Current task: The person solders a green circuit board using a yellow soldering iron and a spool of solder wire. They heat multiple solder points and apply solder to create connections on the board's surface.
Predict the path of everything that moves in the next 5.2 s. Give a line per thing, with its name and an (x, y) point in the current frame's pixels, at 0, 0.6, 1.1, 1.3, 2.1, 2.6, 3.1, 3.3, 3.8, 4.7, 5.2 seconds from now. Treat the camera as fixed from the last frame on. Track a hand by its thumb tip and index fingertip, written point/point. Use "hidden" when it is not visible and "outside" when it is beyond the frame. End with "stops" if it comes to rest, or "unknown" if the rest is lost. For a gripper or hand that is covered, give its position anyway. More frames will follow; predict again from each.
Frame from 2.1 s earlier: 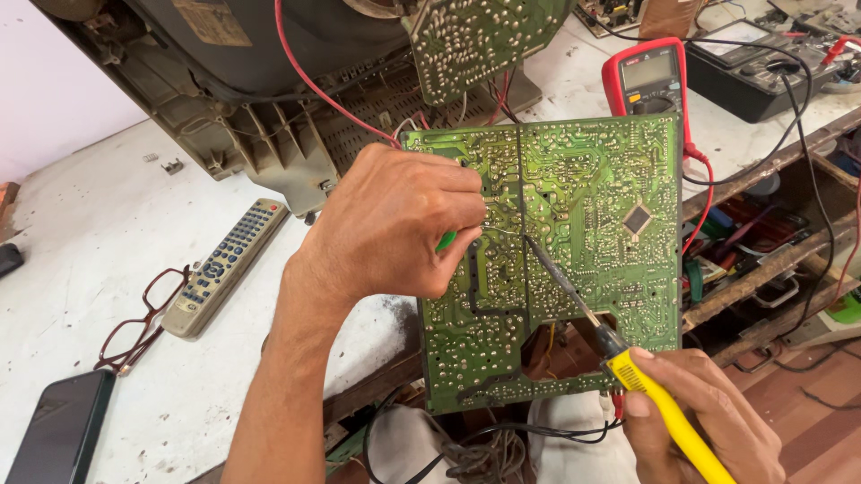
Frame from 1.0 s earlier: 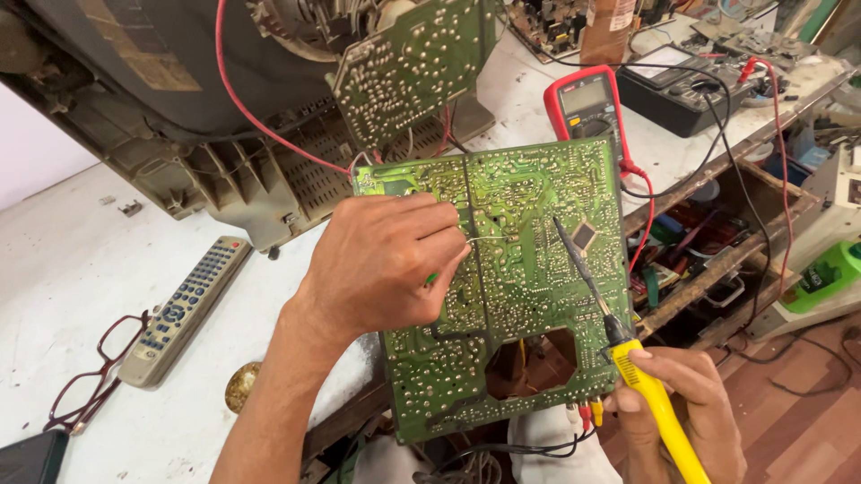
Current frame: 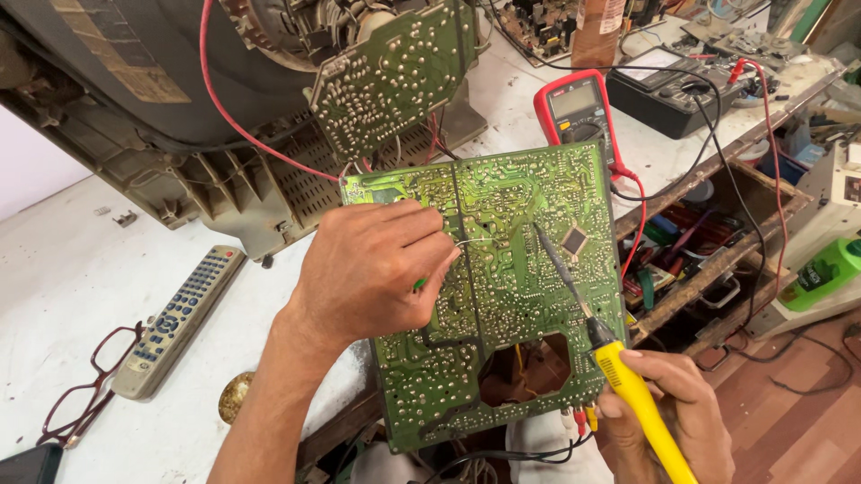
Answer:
yellow soldering iron: (613, 364) (603, 363) (592, 358) (587, 355) (582, 341) (579, 340) (580, 338) (581, 338) (587, 334) stops
green spool of solder wire: (418, 284) (414, 277) (406, 263) (411, 266) (418, 269) stops
left hand: (450, 256)/(422, 265) (447, 247)/(423, 254) (434, 229)/(421, 233) (440, 233)/(426, 240) (449, 234)/(433, 240) stops
right hand: (607, 392)/(639, 355) (587, 389)/(615, 363) (579, 379)/(591, 358) (588, 377)/(590, 355) (578, 369)/(581, 339) (575, 365)/(583, 337) (576, 365)/(584, 333) (579, 366)/(587, 333) (589, 366)/(598, 325) (593, 361)/(602, 321) (597, 359)/(602, 322)

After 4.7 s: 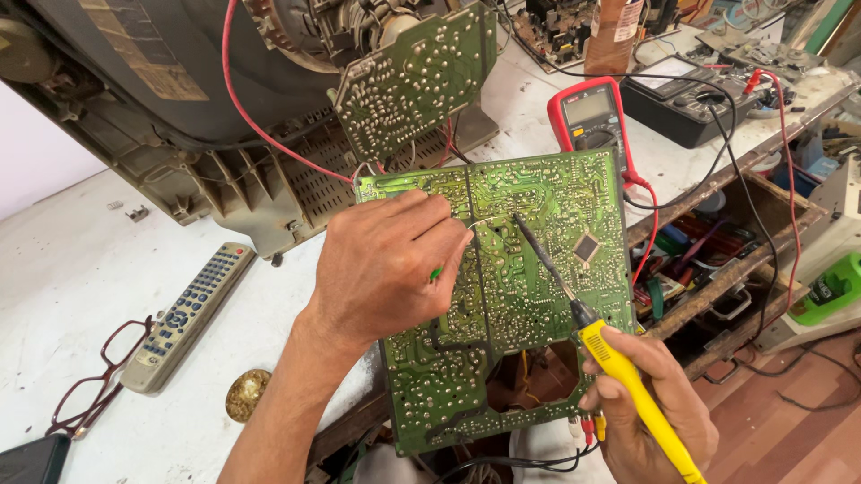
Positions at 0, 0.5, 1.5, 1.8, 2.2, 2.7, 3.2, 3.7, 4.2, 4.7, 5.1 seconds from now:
yellow soldering iron: (600, 340) (600, 342) (607, 342) (610, 341) (600, 352) (607, 349) (600, 351) (572, 357) (566, 352) (566, 347) (557, 333)
green spool of solder wire: (436, 273) (435, 273) (435, 274) (433, 272) (421, 262) (410, 251) (381, 240) (351, 235) (334, 230) stops
left hand: (463, 244)/(448, 248) (462, 243)/(447, 247) (463, 245)/(449, 247) (461, 242)/(446, 246) (446, 228)/(432, 234) (435, 213)/(418, 227) (409, 213)/(396, 222) (380, 208)/(364, 217) (365, 202)/(349, 213) (357, 205)/(341, 216) (356, 211)/(341, 218)
right hand: (604, 370)/(614, 330) (608, 368)/(614, 331) (610, 371)/(618, 336) (616, 369)/(624, 334) (609, 383)/(620, 349) (605, 380)/(606, 355) (612, 379)/(613, 351) (569, 372)/(590, 351) (562, 374)/(589, 350) (560, 372)/(586, 350) (559, 361)/(579, 334)

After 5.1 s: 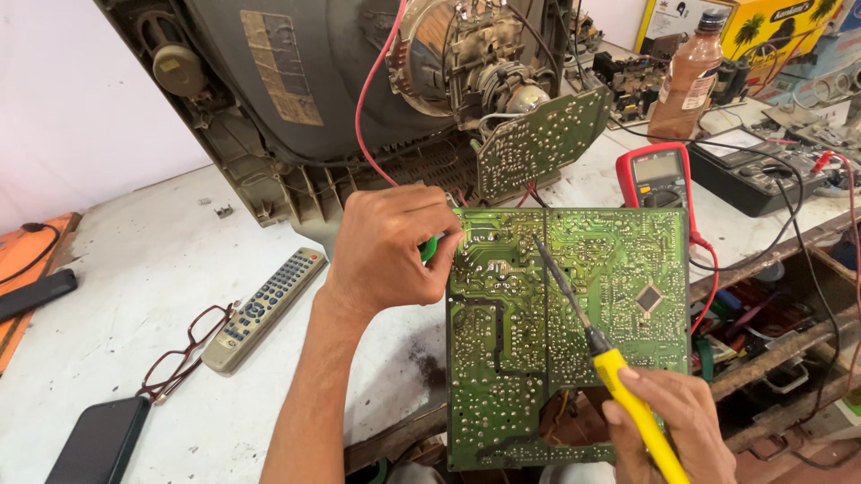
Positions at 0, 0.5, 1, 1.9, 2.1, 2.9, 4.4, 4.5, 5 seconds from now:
yellow soldering iron: (613, 370) (604, 356) (604, 352) (599, 347) (597, 346) (598, 344) (615, 348) (617, 350) (601, 381)
green spool of solder wire: (428, 249) (426, 248) (428, 251) (430, 252) (431, 251) (433, 251) (423, 246) (416, 244) (403, 240)
left hand: (452, 234)/(441, 239) (449, 237)/(438, 239) (450, 238)/(439, 242) (451, 239)/(439, 245) (450, 238)/(438, 245) (450, 235)/(437, 245) (444, 236)/(432, 238) (441, 237)/(429, 237) (429, 230)/(419, 233)
right hand: (613, 396)/(636, 374) (604, 385)/(623, 354) (615, 379)/(622, 347) (608, 375)/(616, 341) (606, 376)/(615, 340) (605, 371)/(617, 335) (622, 378)/(633, 343) (626, 381)/(637, 346) (607, 415)/(620, 383)

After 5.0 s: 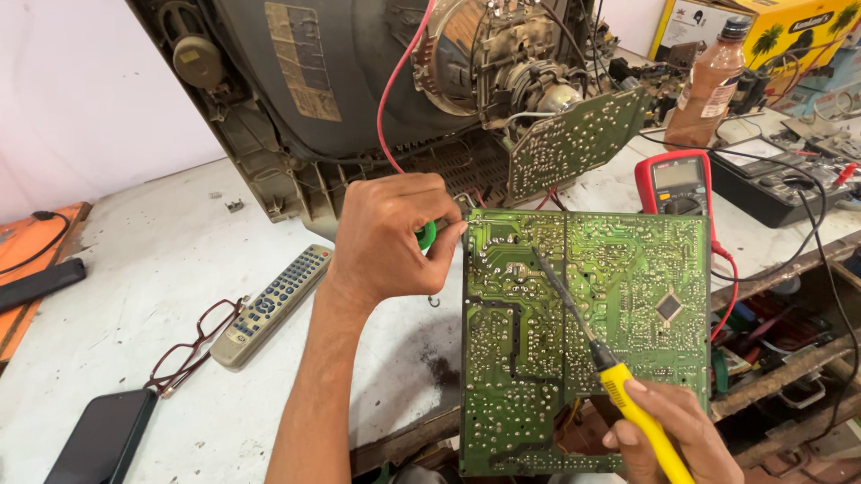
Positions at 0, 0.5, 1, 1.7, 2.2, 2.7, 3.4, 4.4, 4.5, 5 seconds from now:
yellow soldering iron: (619, 384) (615, 385) (623, 312) (618, 301) (619, 294) (619, 294) (617, 294) stops
green spool of solder wire: (426, 235) (420, 230) (396, 225) (400, 228) (403, 228) stops
left hand: (452, 226)/(443, 229) (446, 221)/(436, 221) (427, 215)/(418, 215) (427, 220)/(417, 222) stops
right hand: (625, 418)/(638, 386) (618, 419)/(632, 388) (663, 326)/(643, 304) (657, 304)/(630, 286) (669, 295)/(624, 284) (671, 295)/(623, 286) (668, 293)/(620, 286) stops

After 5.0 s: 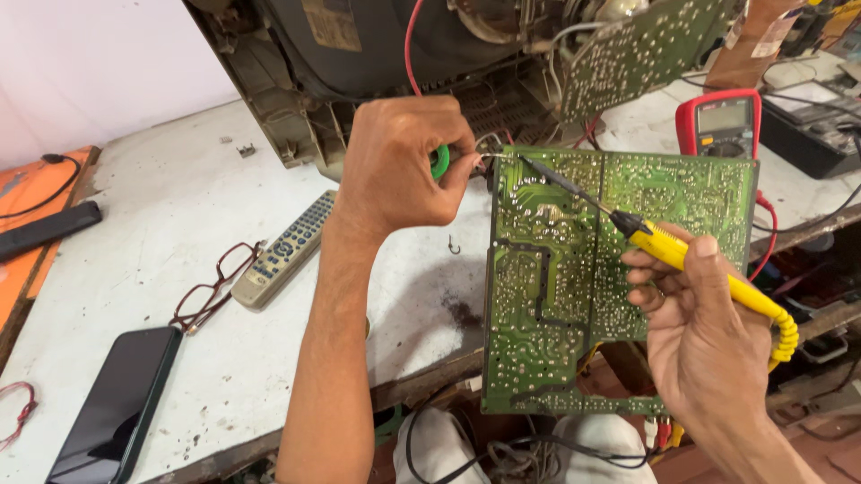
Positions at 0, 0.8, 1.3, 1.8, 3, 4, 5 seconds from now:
yellow soldering iron: (652, 241) (660, 244) (698, 230) (628, 271) (608, 271) stops
right hand: (714, 243)/(663, 230) (716, 247)/(663, 232) (753, 233)/(711, 213) (649, 282)/(654, 253) (613, 289)/(624, 263) (612, 290)/(623, 265) (613, 299)/(622, 270)

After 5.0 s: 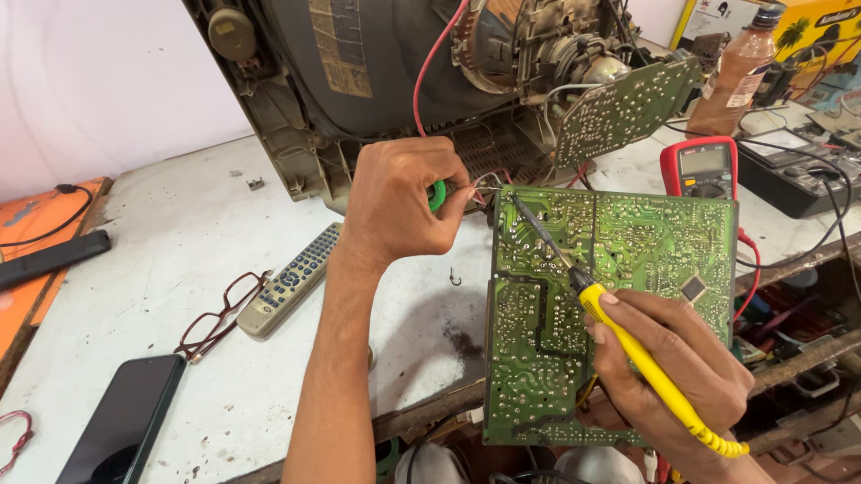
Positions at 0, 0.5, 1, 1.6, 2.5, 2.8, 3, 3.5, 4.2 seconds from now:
yellow soldering iron: (597, 302) (599, 303) (596, 301) (606, 311) (653, 406) (657, 409) (666, 405) (728, 406) (729, 411)
green spool of solder wire: (436, 194) (436, 194) (437, 194) (437, 195) (388, 172) (407, 198) (421, 217) (457, 266) (457, 266)
left hand: (463, 192)/(456, 193) (462, 192)/(455, 193) (463, 191)/(456, 192) (463, 193)/(456, 194) (423, 175)/(413, 177) (422, 254)/(423, 240) (423, 271)/(425, 263) (433, 267)/(420, 225) outside/(574, 481)
right hand: (602, 322)/(609, 295) (601, 320)/(610, 298) (599, 320)/(609, 296) (615, 328)/(622, 303) (697, 394)/(704, 384) (700, 399)/(708, 388) (720, 398)/(721, 381) (771, 455)/(744, 404) (750, 451)/(728, 408)

